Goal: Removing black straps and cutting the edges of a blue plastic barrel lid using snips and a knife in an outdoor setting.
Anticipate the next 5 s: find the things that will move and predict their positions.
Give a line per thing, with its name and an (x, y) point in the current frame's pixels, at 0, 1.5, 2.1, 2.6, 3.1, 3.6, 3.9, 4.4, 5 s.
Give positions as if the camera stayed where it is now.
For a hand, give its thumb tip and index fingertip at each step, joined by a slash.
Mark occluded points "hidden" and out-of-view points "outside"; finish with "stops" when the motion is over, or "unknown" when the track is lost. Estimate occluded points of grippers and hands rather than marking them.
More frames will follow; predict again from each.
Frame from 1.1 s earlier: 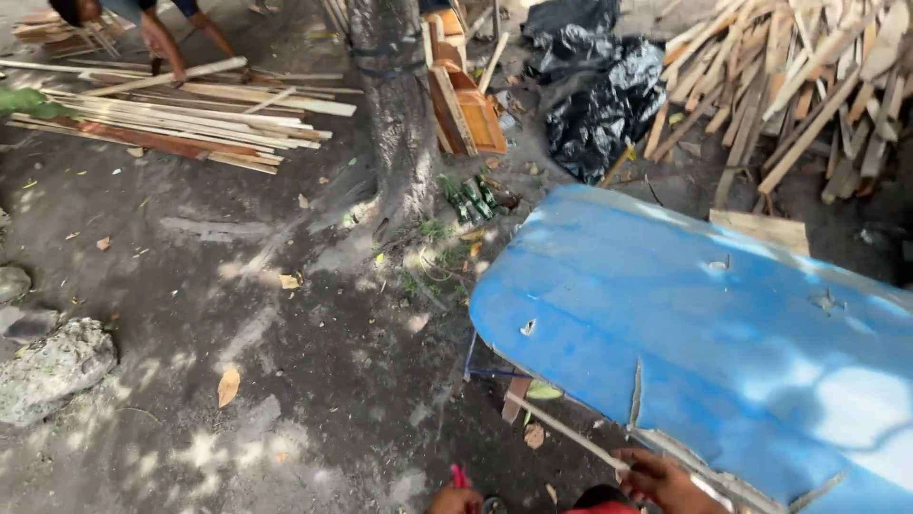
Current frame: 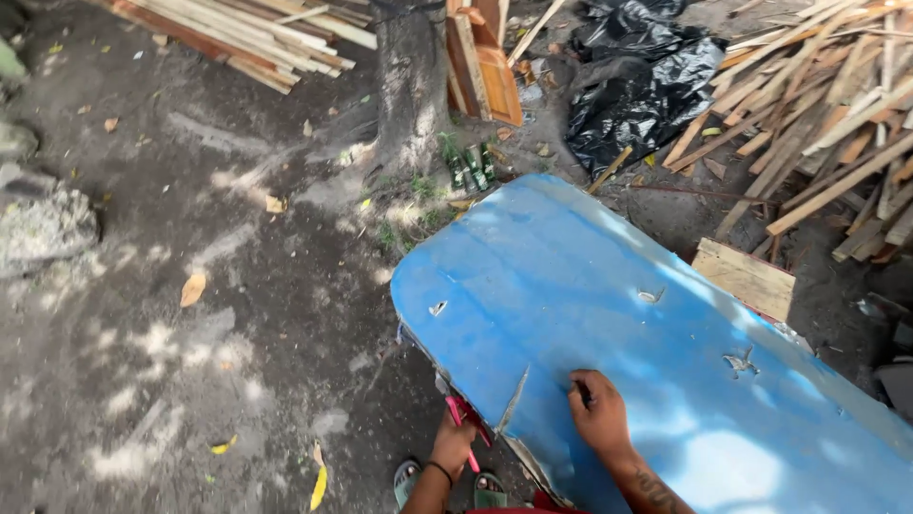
pink-handled snips: (461, 424) (457, 400) (447, 398) (437, 393) (434, 397) (424, 391) (421, 391) (376, 448) (460, 458)
small bunch of dark strap scraps: (583, 391) (580, 387) (581, 386) (583, 389) (526, 350) (516, 341) (514, 340) (506, 344) (520, 366)
left hand: (472, 421)/(475, 412) (466, 411)/(464, 388) (455, 410)/(453, 404) (440, 415)/(441, 409) (443, 410)/(447, 407) (434, 410)/(427, 417) (422, 414)/(421, 414) (380, 478)/(378, 474) (457, 490)/(457, 486)
right hand: (576, 388)/(571, 378) (572, 384)/(567, 375) (573, 384)/(568, 374) (575, 385)/(569, 375) (517, 345)/(512, 336) (509, 334)/(511, 325) (509, 333)/(513, 331) (496, 338)/(495, 328) (499, 371)/(504, 392)

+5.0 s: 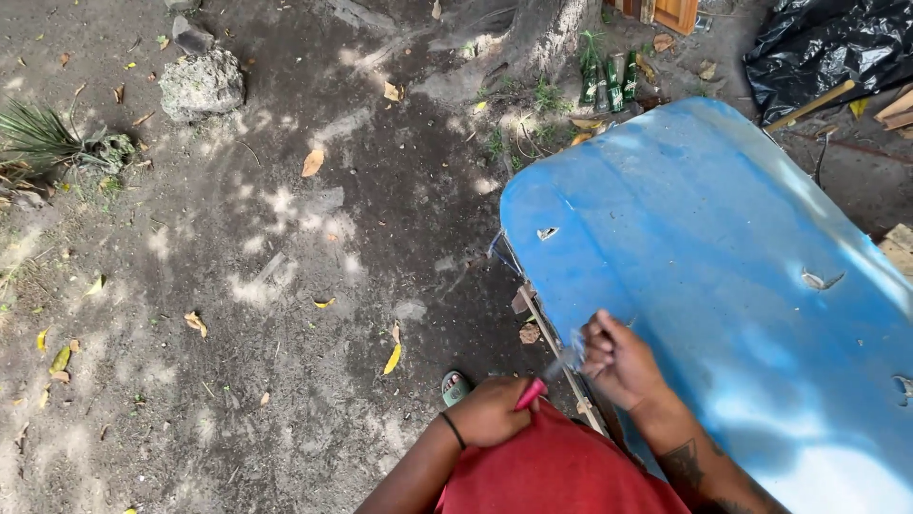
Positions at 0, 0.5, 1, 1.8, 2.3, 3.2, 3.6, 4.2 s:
pink-handled snips: (538, 385) (605, 367) (527, 333) (524, 330) (528, 316) (522, 301) (521, 314) (528, 310)
small bunch of dark strap scraps: (623, 317) (632, 341) (669, 284) (674, 281) (675, 286) (670, 284) stops
left hand: (528, 413)/(529, 409) (589, 400)/(598, 374) (544, 354)/(537, 339) (526, 361)/(518, 340) (535, 331)/(536, 321) (530, 320)/(520, 314) (524, 331)/(528, 332) (536, 324)/(523, 310)
right hand: (601, 317)/(600, 338) (641, 304)/(631, 310) (657, 267)/(655, 273) (668, 264)/(663, 275) (670, 265)/(663, 278) (666, 266)/(659, 278) (666, 269)/(658, 281) (660, 270)/(657, 275)

